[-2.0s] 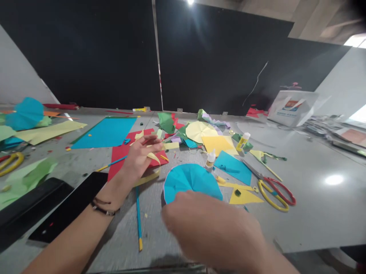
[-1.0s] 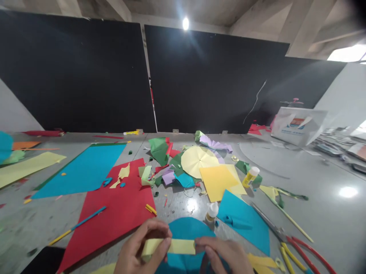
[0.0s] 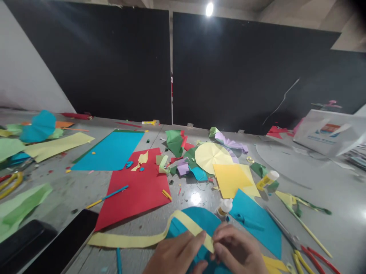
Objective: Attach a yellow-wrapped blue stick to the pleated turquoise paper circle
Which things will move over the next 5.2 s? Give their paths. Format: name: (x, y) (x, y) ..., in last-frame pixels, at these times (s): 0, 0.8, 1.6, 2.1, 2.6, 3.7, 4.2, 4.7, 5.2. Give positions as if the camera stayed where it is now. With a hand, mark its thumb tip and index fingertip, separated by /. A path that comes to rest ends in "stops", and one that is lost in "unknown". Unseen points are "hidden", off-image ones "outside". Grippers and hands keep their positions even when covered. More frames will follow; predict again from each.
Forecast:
pale yellow paper strip: (157, 238) (143, 241) (149, 232) (145, 242) (131, 259) (115, 243) (117, 242) stops
blue stick with yellow tip: (119, 261) (119, 261) (119, 261) (153, 261) (185, 262) (209, 231) (210, 235) (209, 234) (200, 233)
left hand: (200, 256)/(210, 237) (194, 235)/(196, 241) (181, 234)/(197, 237) (166, 209)/(163, 204) (160, 227)/(161, 223) (182, 223)/(184, 223) (183, 230)/(186, 235) (184, 231)/(183, 234) (186, 233)/(188, 238)
right hand: (216, 242)/(212, 243) (218, 238)/(213, 229) (210, 250)/(201, 245) unknown

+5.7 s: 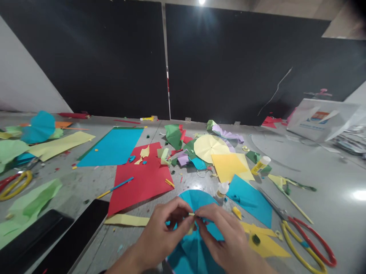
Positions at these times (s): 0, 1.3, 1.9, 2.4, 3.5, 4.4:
pale yellow paper strip: (136, 221) (140, 218) (138, 213) (140, 203) (141, 204) (176, 213)
blue stick with yellow tip: (205, 220) hidden hidden hidden hidden (240, 201)
left hand: (194, 216)/(191, 220) (197, 225)/(197, 229) (197, 224)/(193, 231) (197, 224)/(195, 233) (194, 223)/(197, 228) (178, 199)/(199, 228)
right hand: (202, 220)/(196, 221) (203, 225)/(199, 227) (204, 225)/(194, 221) (204, 226)/(196, 224) (202, 221)/(195, 222) (241, 204)/(237, 201)

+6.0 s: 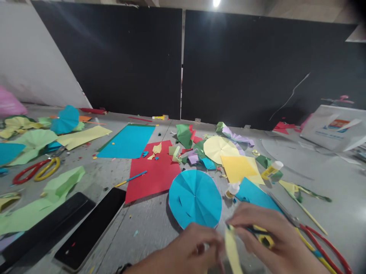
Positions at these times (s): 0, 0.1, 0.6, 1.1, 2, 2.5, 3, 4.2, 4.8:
pale yellow paper strip: (232, 253) (212, 248) (202, 256) (201, 258) (203, 265) (207, 260) (206, 254) (207, 255) (204, 269)
blue stick with yellow tip: (252, 231) (239, 223) (230, 226) (226, 224) hidden hidden hidden (220, 221) (234, 210)
right hand: (238, 236)/(235, 235) (222, 220)/(214, 220) (216, 222)/(208, 221) (215, 221)/(212, 224) (216, 225)/(214, 229) (216, 226)/(216, 231) (218, 224)/(212, 221) (220, 221)/(212, 221) (226, 208)/(220, 205)

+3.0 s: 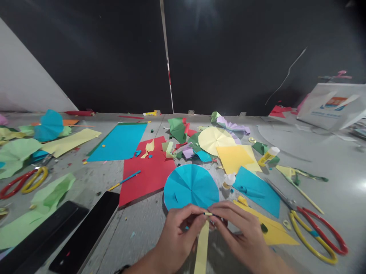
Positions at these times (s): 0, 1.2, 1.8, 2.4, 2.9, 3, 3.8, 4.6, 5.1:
pale yellow paper strip: (202, 250) (203, 251) (202, 263) (198, 250) (201, 251) (202, 251) (195, 245) (196, 248) (197, 250)
blue stick with yellow tip: hidden (216, 216) (230, 202) (221, 220) (211, 216) (212, 215) (216, 208) (210, 210) (209, 213)
left hand: (207, 215)/(210, 224) (209, 215)/(208, 223) (208, 231)/(211, 238) (207, 212)/(209, 219) (210, 216)/(213, 226) (211, 217)/(212, 226) (204, 206)/(205, 214) (208, 209)/(206, 215) (209, 213)/(210, 218)
right hand: (214, 218)/(207, 217) (215, 215)/(207, 216) (221, 201)/(215, 199) (217, 220)/(209, 214) (218, 218)/(207, 214) (218, 219)/(208, 215) (220, 212)/(212, 207) (216, 212)/(210, 211) (215, 217)/(208, 215)

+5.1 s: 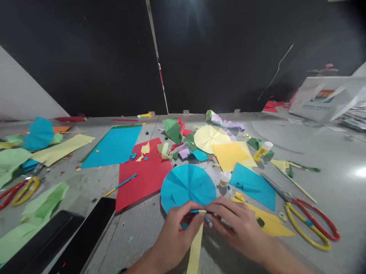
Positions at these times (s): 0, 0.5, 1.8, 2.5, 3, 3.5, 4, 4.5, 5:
pale yellow paper strip: (195, 250) (195, 247) (200, 250) (212, 252) (208, 249) (201, 248) (200, 247) (201, 249) (201, 250)
left hand: (206, 212)/(207, 216) (210, 211)/(206, 219) (209, 214)/(211, 221) (208, 216)/(210, 218) (205, 213)/(206, 216) (205, 211)/(206, 215) (205, 211)/(203, 218) (205, 212)/(204, 221) (206, 218)/(200, 229)
right hand: (212, 215)/(205, 213) (212, 213)/(205, 212) (211, 216)/(207, 213) (217, 218)/(209, 220) (212, 216)/(206, 213) (212, 213)/(206, 212) (213, 211)/(207, 211) (213, 215)/(207, 214) (212, 216)/(203, 216)

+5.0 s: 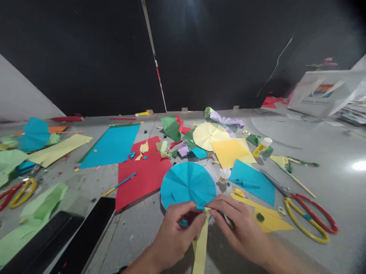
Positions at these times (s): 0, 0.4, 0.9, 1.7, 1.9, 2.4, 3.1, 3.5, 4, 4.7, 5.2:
pale yellow paper strip: (201, 247) (204, 247) (205, 248) (209, 248) (206, 248) (196, 246) (200, 246) (204, 246) (195, 247) (192, 244) (194, 241)
blue stick with yellow tip: (206, 209) (207, 210) (209, 213) (210, 209) (210, 210) (212, 210) (212, 209) (212, 211) (212, 210) (216, 209) (218, 200)
left hand: (206, 215)/(200, 225) (207, 212)/(204, 218) (206, 212)/(203, 217) (206, 210)/(203, 216) (206, 211)/(204, 213) (204, 211)/(201, 215) (207, 209)/(200, 216) (207, 211)/(200, 214) (206, 210)/(201, 211) (205, 209)/(201, 213) (200, 203)/(200, 208)
right hand: (212, 212)/(203, 213) (211, 213)/(202, 213) (210, 214)/(205, 215) (210, 213)/(206, 213) (211, 212)/(208, 215) (209, 211)/(206, 214) (210, 211)/(208, 214) (210, 211)/(209, 215) (209, 213)/(208, 215) (212, 209)/(208, 208) (215, 198)/(208, 198)

